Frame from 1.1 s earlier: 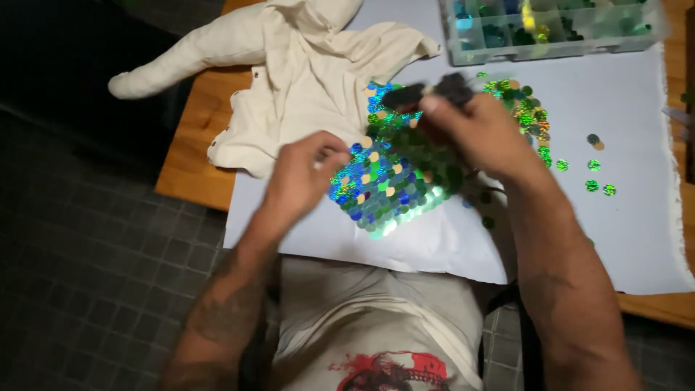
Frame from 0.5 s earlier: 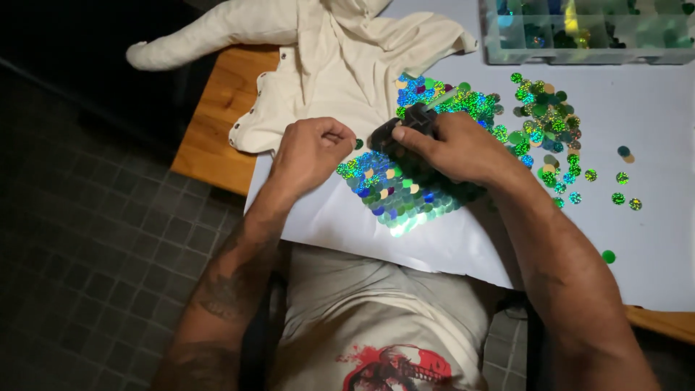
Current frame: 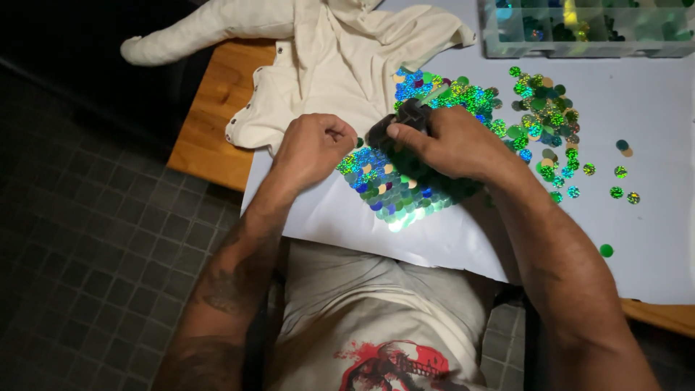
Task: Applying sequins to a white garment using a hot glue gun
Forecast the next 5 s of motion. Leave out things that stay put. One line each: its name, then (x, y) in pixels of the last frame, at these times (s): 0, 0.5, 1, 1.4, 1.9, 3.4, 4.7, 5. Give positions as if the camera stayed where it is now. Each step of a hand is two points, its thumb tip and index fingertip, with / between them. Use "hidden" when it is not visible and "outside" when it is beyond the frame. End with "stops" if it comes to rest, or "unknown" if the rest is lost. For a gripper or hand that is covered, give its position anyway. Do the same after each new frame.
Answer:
black hot glue gun: (402, 123) (430, 111) (466, 80) (402, 129) (395, 127) (643, 51) outside outside
white garment with sequined panel: (350, 83) (350, 83) (350, 83) (350, 83) (350, 83) (350, 83) (368, 91) (361, 92)
dark green round sequin: (358, 142) (353, 144) (348, 146) (344, 147) (348, 146) hidden hidden hidden
left hand: (351, 142)/(353, 142) (358, 142)/(360, 142) (359, 138)/(359, 135) (337, 144)/(340, 139) (337, 142)/(343, 142) (356, 132)/(371, 107) (411, 59)/(426, 2) (400, 26)/(388, 16)
right hand: (391, 126)/(424, 157) (420, 118)/(436, 150) (460, 88)/(450, 119) (397, 139)/(416, 161) (388, 137)/(412, 164) (693, 42)/(634, 22) outside outside

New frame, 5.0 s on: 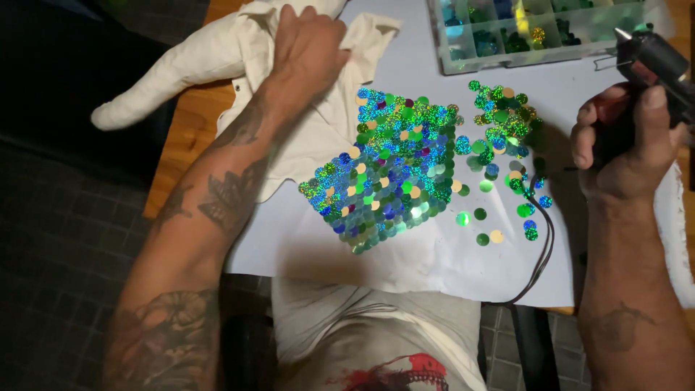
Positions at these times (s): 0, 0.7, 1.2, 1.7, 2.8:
black hot glue gun: (649, 76) (638, 94) (595, 107) (533, 118) (546, 120)
white garment with sequined panel: (321, 117) (296, 108) stops
left hand: (349, 52)/(337, 44) (419, 137)/(424, 127) (445, 184)/(453, 181) (461, 228)/(457, 205) (465, 233)/(469, 226)
right hand: (657, 91)/(636, 68) (636, 107)/(617, 86) (593, 122)/(576, 99) (530, 136)/(514, 113) (535, 133)/(514, 127)

